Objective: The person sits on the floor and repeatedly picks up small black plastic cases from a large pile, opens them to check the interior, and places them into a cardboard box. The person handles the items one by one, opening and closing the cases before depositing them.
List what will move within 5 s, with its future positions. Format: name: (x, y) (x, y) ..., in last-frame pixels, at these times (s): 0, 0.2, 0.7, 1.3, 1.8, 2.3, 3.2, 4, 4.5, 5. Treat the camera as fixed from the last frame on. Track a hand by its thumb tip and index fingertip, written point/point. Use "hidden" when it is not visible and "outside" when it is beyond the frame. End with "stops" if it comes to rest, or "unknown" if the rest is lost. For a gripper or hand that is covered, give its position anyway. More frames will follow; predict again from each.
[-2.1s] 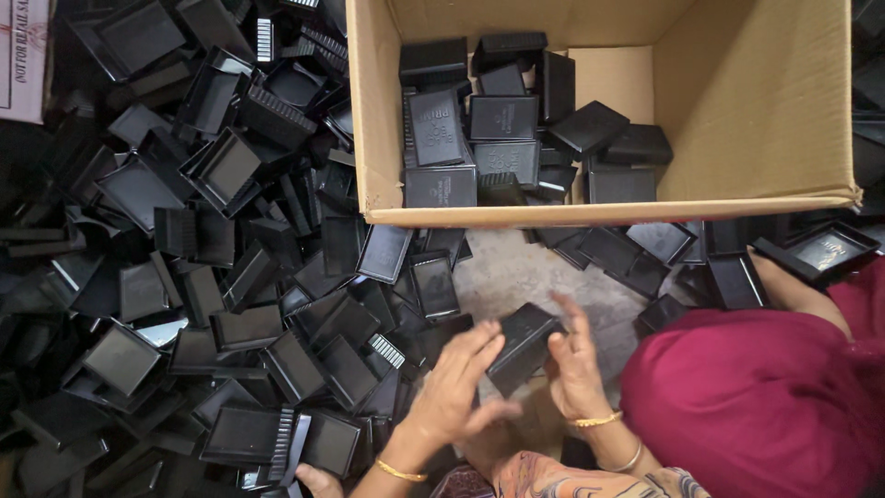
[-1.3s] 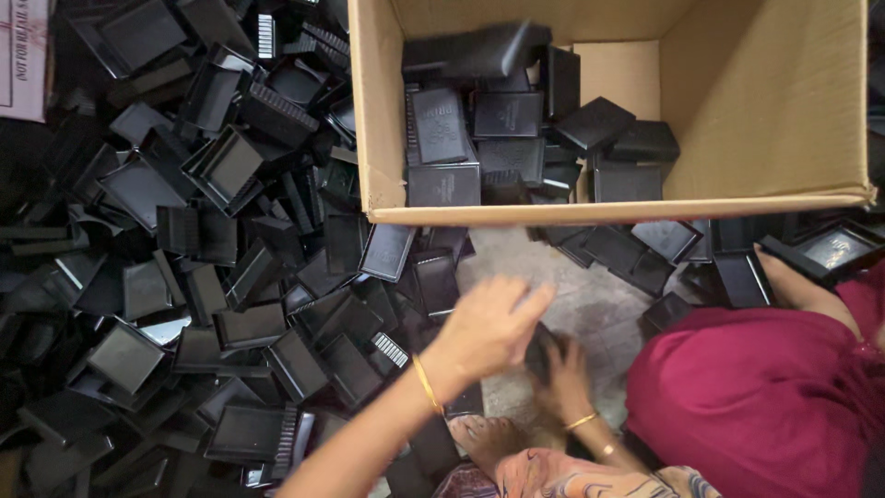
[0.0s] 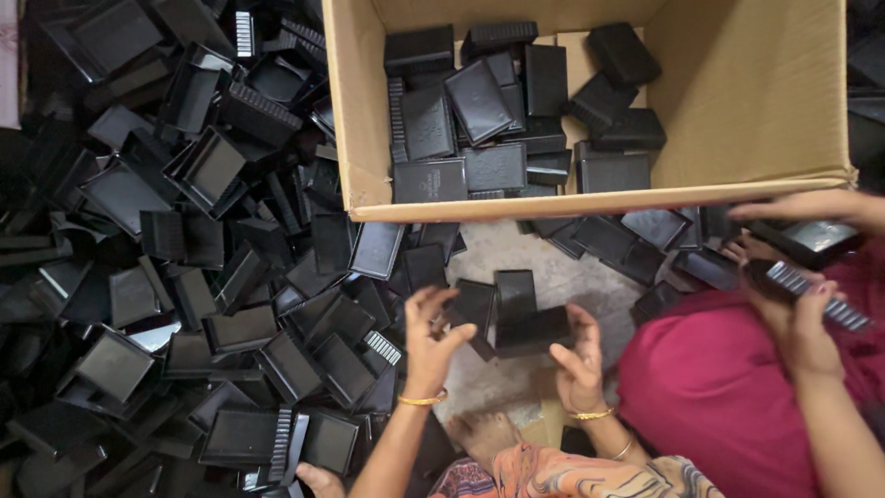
black plastic case base: (534, 332) (556, 318) (523, 343) (513, 339) (512, 345) (512, 360) (537, 267) (573, 153) stops
black plastic case lid: (470, 310) (473, 314) (507, 334) (505, 331) (504, 338) (505, 354) (537, 267) (573, 150) stops
left hand: (478, 341)/(458, 301) (474, 343)/(446, 314) (511, 378)/(505, 336) (482, 363)/(488, 326) (499, 377)/(502, 334) (500, 406)/(517, 369) (472, 300)/(481, 272) (473, 292)/(461, 251) (481, 355)/(487, 318) (449, 254)/(438, 212)
right hand: (558, 348)/(574, 304) (574, 341)/(583, 298) (546, 374)/(561, 306) (549, 351)/(552, 298) (538, 371)/(546, 301) (532, 400)/(542, 311) (519, 333)/(539, 296) (540, 338)/(572, 285) (541, 323)/(575, 291) (529, 337)/(556, 296)

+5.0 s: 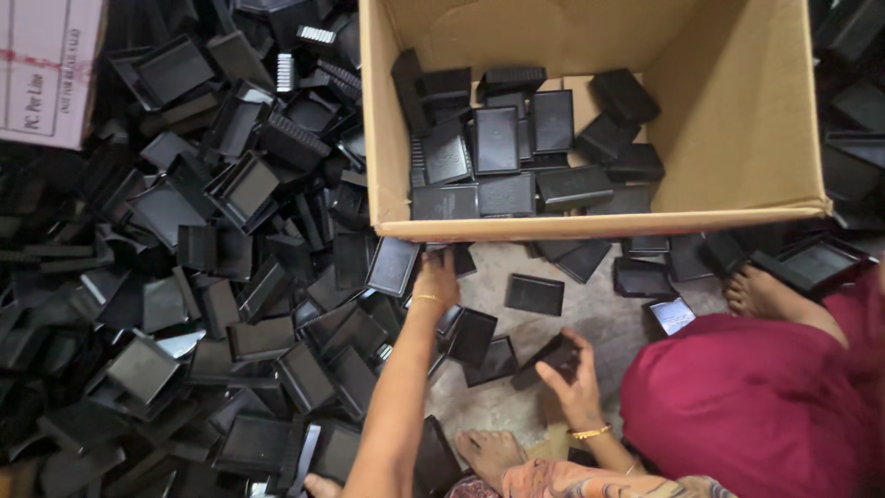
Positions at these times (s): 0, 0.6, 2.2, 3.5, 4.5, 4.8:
black ribbed plastic case: (546, 360) (542, 361) (527, 340) (507, 326) (537, 349) (532, 358)
black embossed case lid: hidden hidden (504, 343) (493, 326) (500, 355) (499, 360)
left hand: (458, 280)/(448, 239) (480, 304)/(480, 257) (508, 401)/(478, 348) (521, 334)/(474, 322) (535, 403)/(494, 299) (541, 415)/(503, 316)
right hand: (535, 362)/(562, 323) (554, 358)/(564, 328) (697, 259)/(649, 235) (577, 323)/(599, 252) (534, 415)/(542, 303) (531, 417)/(537, 314)

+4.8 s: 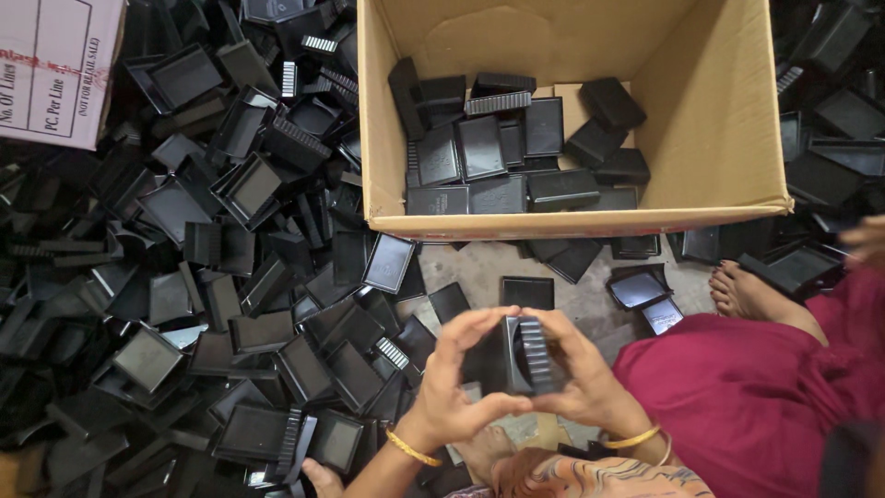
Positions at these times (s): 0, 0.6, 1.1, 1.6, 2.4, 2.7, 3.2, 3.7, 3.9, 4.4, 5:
black ribbed plastic case: (523, 356) (520, 364) (539, 322) (536, 329) (533, 347) (507, 341) (547, 356) (547, 357) (552, 359) (523, 359) (520, 365)
black embossed case lid: (491, 357) (499, 367) (525, 324) (532, 329) (557, 337) (563, 336) (562, 340) (558, 351) (557, 356) (529, 359) (523, 365)
left hand: (529, 409)/(493, 313) (540, 398)/(512, 311) (515, 349)/(500, 305) (514, 366)/(507, 319) (514, 401)/(506, 314) (516, 400)/(484, 310) (558, 404)/(535, 331) (558, 404)/(536, 342) (568, 402)/(533, 349) (538, 389)/(525, 321) (534, 338)/(497, 272)
right hand: (522, 415)/(530, 314) (511, 406)/(524, 319) (570, 316)/(548, 288) (553, 326)/(549, 291) (557, 385)/(548, 292) (608, 311)/(563, 274) (610, 335)/(563, 298) (604, 371)/(565, 318) (600, 383)/(561, 328) (567, 342)/(531, 312) (562, 342)/(520, 303)

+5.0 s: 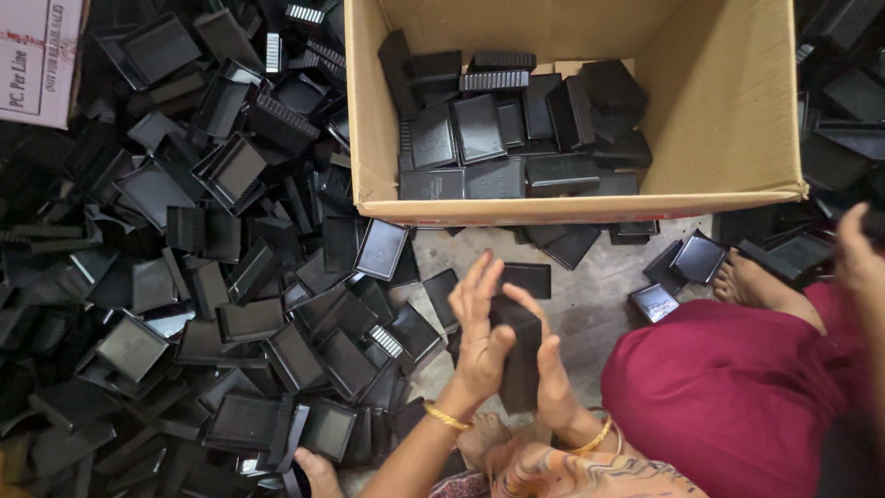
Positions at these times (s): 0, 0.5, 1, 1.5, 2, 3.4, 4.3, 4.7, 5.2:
black ribbed plastic case: (517, 353) (529, 345) (473, 323) (503, 339) (503, 327) (492, 347) (540, 338) (529, 334) (513, 285)
black embossed case lid: (520, 353) (532, 345) (473, 326) (503, 339) (503, 327) (492, 347) (540, 340) (529, 334) (476, 287)
left hand: (531, 326)/(493, 258) (538, 325)/(538, 296) (428, 300)/(435, 290) (496, 341)/(493, 317) (507, 343)/(489, 311) (509, 386)/(498, 323) (519, 375)/(506, 311) (523, 359)/(501, 312) (493, 334)/(477, 273)
right hand: (560, 330)/(517, 290) (569, 303)/(516, 291) (479, 344)/(489, 304) (497, 346)/(505, 322) (512, 328)/(516, 287) (519, 362)/(533, 288) (597, 306)/(554, 297) (585, 295)/(552, 302) (532, 290)/(535, 270)

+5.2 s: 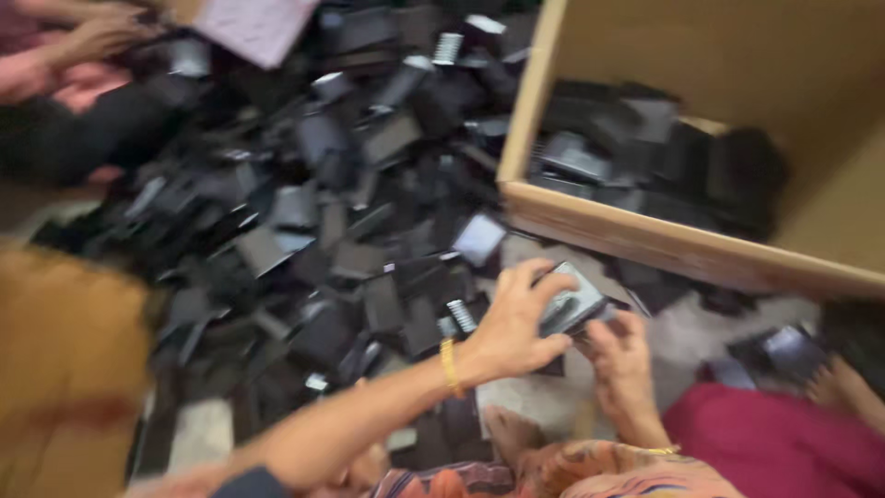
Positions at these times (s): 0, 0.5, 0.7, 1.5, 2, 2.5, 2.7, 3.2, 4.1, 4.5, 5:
black ribbed plastic case: (588, 315) (627, 315) (637, 312) (729, 329) (737, 416) (648, 357) (619, 322) (599, 317) (560, 270) (552, 272) (570, 278)
black embossed case lid: (567, 299) (150, 430) hidden hidden hidden hidden hidden hidden hidden hidden hidden
black plastic case lid: hidden hidden hidden (547, 339) (547, 339) (547, 339) (553, 344) (533, 289) (555, 276) (543, 271) (569, 279)
left hand: (568, 347)/(573, 286) (165, 470)/(174, 435) outside outside (436, 371)/(451, 349) (459, 283)/(460, 277) (540, 368)/(557, 336) (499, 306)/(518, 272) (547, 319)/(531, 249) (534, 331)/(524, 264) (532, 313)/(538, 268)
right hand: (607, 326)/(614, 309) (665, 285)/(649, 271) (677, 286)/(653, 268) outside outside/(862, 321) (658, 335)/(656, 314) (618, 315)/(624, 292) (606, 319)/(613, 289) (562, 296)/(589, 225) (557, 313)/(587, 243) (591, 286)/(591, 253)

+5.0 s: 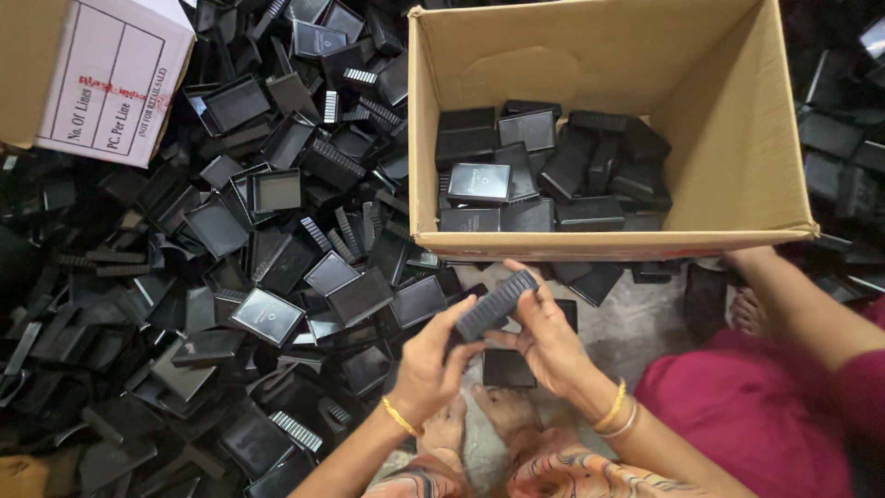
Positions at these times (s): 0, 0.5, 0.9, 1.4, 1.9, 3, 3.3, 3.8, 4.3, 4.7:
black ribbed plastic case: (495, 306) (605, 83) (640, 209) stops
black plastic case lid: (492, 310) (604, 83) (640, 209) stops
black plastic case base: (509, 368) (509, 368) (500, 367) (524, 317) (534, 312) (498, 328) (474, 319) (485, 322) (488, 321) (502, 311)
black plastic case lid: hidden hidden hidden hidden hidden (353, 279) (465, 320) (474, 327) (478, 325) (499, 304)
black plastic case half: (359, 297) (359, 297) (359, 297) (370, 290) (338, 308) hidden hidden hidden hidden hidden
left hand: (477, 344)/(468, 300) (437, 338)/(447, 317) (407, 326)/(404, 313) (329, 306)/(322, 295) (453, 371)/(454, 350) (352, 293)/(339, 277) (470, 352)/(446, 329) (484, 368)/(477, 322) (493, 370)/(488, 316) (468, 344)/(460, 304)
right hand: (524, 299)/(516, 266) (552, 273)/(573, 243) (511, 389)/(496, 355) (516, 336)/(538, 293) (524, 320)/(552, 277) (502, 332)/(507, 293) (476, 340)/(482, 289) (506, 356)/(498, 285) (505, 359)/(506, 284) (546, 303)/(524, 268)

